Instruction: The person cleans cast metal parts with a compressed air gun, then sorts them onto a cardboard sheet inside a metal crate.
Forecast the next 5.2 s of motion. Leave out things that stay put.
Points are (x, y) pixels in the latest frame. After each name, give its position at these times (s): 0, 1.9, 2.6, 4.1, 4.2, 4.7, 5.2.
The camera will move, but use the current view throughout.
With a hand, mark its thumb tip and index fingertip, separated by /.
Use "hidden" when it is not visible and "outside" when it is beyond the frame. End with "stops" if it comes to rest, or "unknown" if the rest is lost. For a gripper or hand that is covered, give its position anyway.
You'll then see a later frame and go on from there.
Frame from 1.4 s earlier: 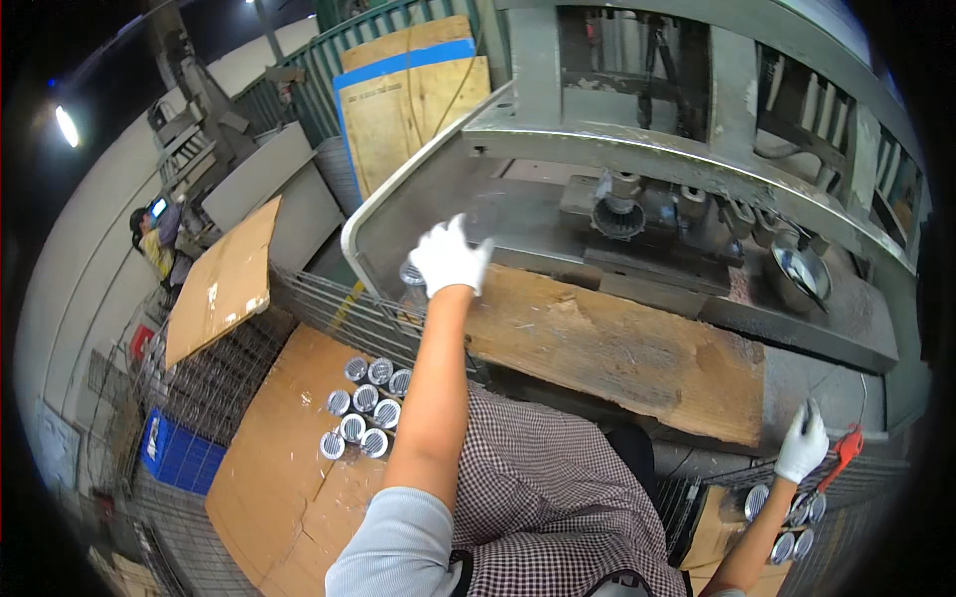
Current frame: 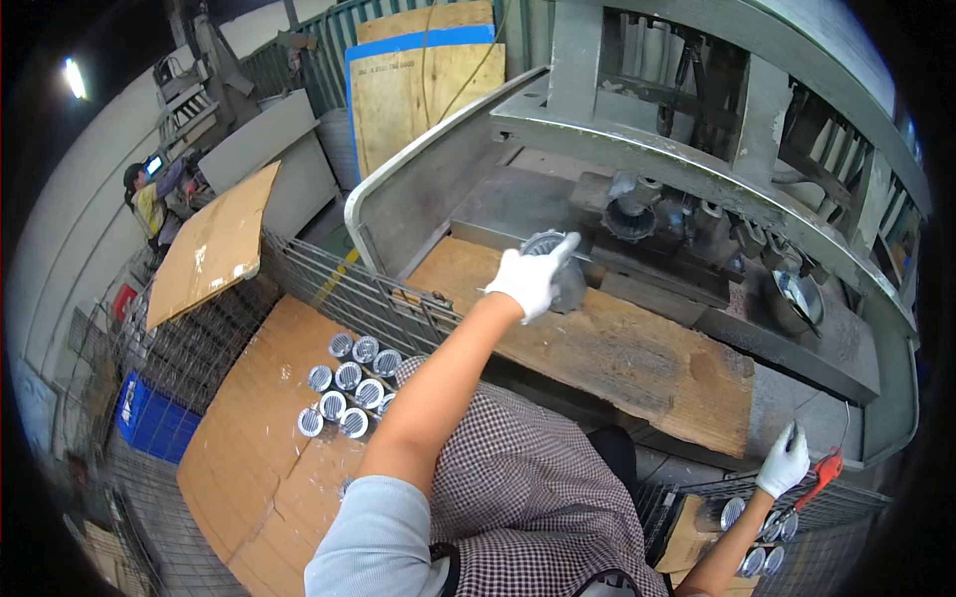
ribbed cast metal housing: (556, 272) (540, 285) stops
ribbed cast metal housing: hidden (352, 529) (433, 221) hidden hidden hidden hidden
left hand: (556, 292)/(570, 232) (346, 502)/(336, 494) (434, 243)/(414, 234) (595, 348)/(596, 320) (588, 361)/(584, 336) (582, 363)/(584, 337) (593, 363)/(582, 335)
right hand: (791, 428)/(798, 424) (795, 425)/(805, 423) (789, 429)/(795, 426) (780, 422)/(776, 436) (779, 423)/(776, 437) (777, 421)/(775, 433) (775, 417)/(772, 429)

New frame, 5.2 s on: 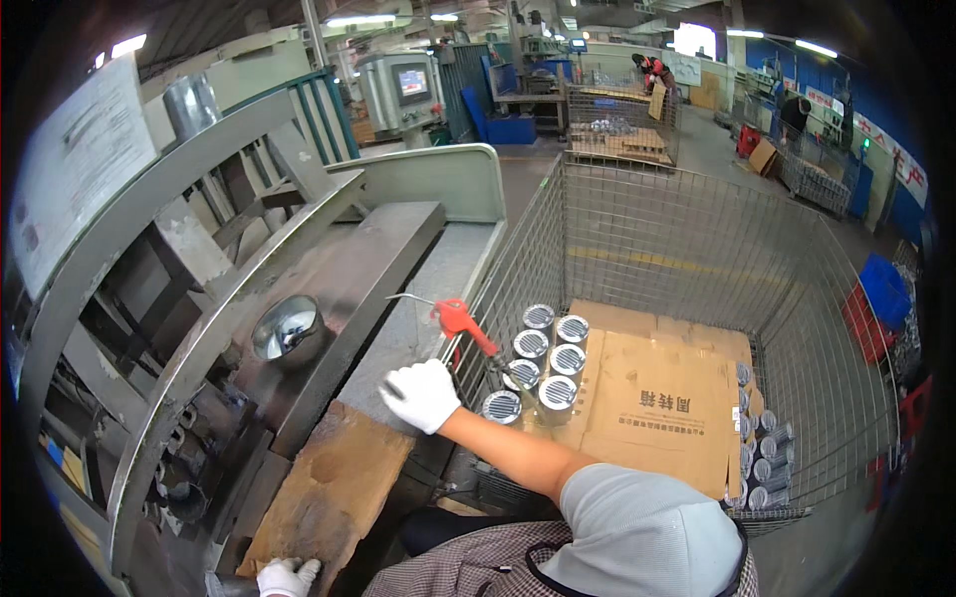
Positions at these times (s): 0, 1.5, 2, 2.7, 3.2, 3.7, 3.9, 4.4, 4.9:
ribbed cast metal housing: (227, 588) (227, 588) (227, 588) (227, 588) (227, 588) (227, 588) (227, 588) (227, 588) (262, 592)
ribbed cast metal housing: (182, 496) (182, 496) (182, 496) (182, 496) (182, 496) (182, 496) (193, 503) (207, 478) (213, 455)
ribbed cast metal housing: hidden hidden hidden (208, 469) (208, 469) (276, 499) (302, 532) (317, 524) (317, 524)
left hand: (315, 563)/(296, 559) (306, 550)/(297, 562) (314, 565)/(302, 573) (330, 551)/(311, 551) (329, 552)/(317, 553) (241, 505)/(230, 509) (218, 484)/(211, 496) (228, 476)/(222, 478) (241, 551)/(235, 565)
right hand: (382, 388)/(397, 389) (387, 395)/(398, 391) (384, 406)/(402, 406) (409, 394)/(414, 389) (255, 445)/(252, 432) (254, 480)/(264, 469) (313, 541)/(306, 528) (251, 486)/(258, 469) (245, 470)/(252, 453)

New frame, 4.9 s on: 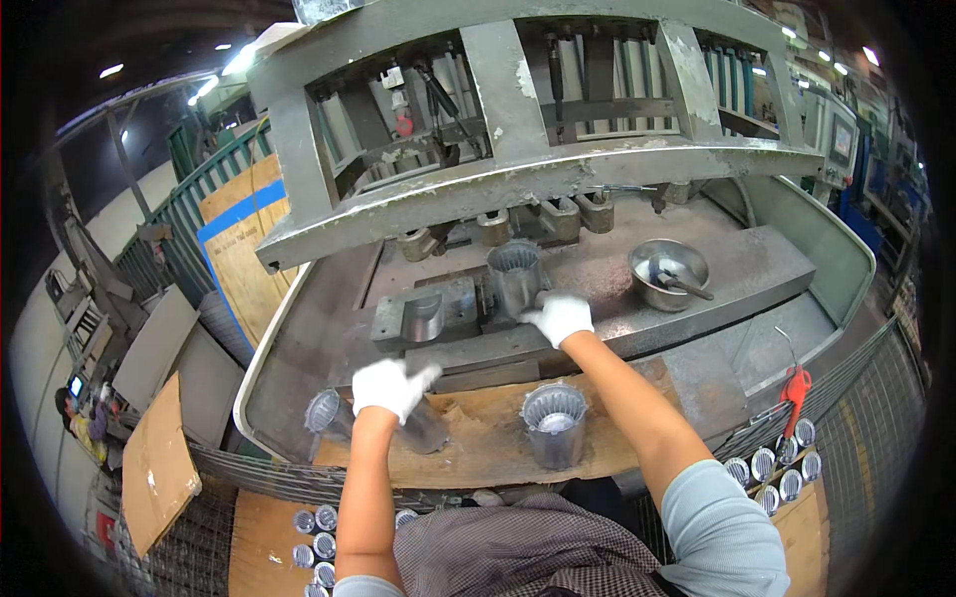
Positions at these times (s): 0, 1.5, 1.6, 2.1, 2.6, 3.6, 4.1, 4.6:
ribbed cast metal housing: (417, 422) (406, 296) (401, 295) stops
ribbed cast metal housing: (554, 425) (554, 425) (554, 425) (554, 396) (597, 397) (575, 408) (562, 418) (502, 410)
red compressed air gun: (798, 387) (798, 387) (798, 387) (808, 343) (661, 443) (633, 453) (607, 468) (793, 323)
left hand: (440, 374)/(412, 376) (443, 311)/(417, 309) (441, 310)/(414, 312) (584, 412)/(505, 356) (612, 421)/(614, 371) (590, 433)/(575, 393) (579, 443)/(556, 408) (551, 436)/(491, 386)
right hand: (518, 317)/(538, 310) (725, 407)/(731, 389) (765, 392)/(777, 368) (799, 353)/(816, 329) (652, 467)/(658, 442) (635, 480)/(658, 457) (615, 497)/(634, 470) (795, 329)/(812, 310)

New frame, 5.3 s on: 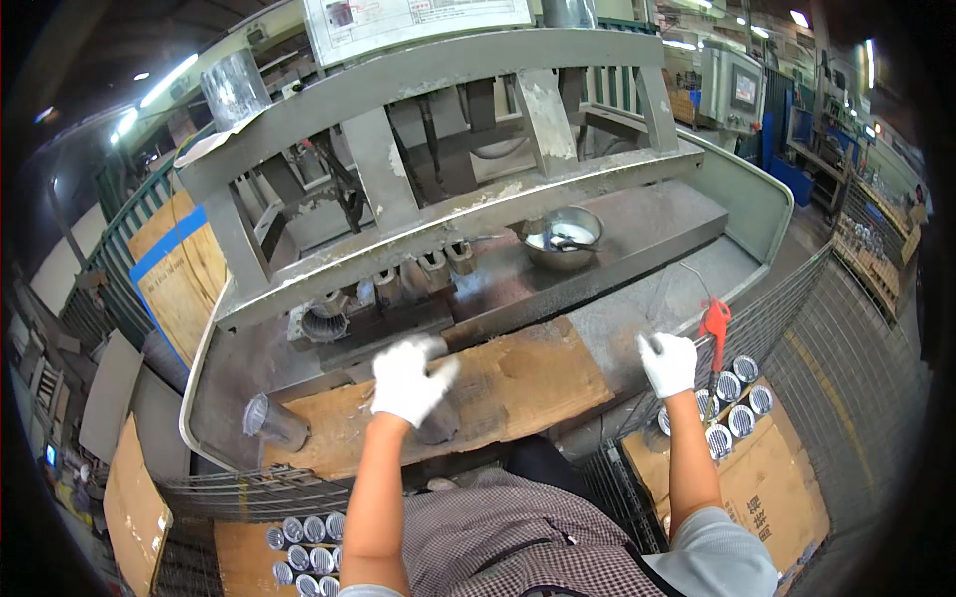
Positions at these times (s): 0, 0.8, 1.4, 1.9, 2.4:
small dark-handled brush: (572, 245) (569, 246) (434, 287) (517, 242) (572, 275)
left hand: (453, 368)/(437, 361) (463, 379)/(448, 378) (466, 383)/(452, 369) (452, 388)/(432, 368) (455, 448)/(436, 444)
right hand: (640, 341)/(654, 354) (576, 253)/(584, 249) (445, 295)/(447, 282) (538, 247)/(544, 244) (583, 284)/(608, 259)

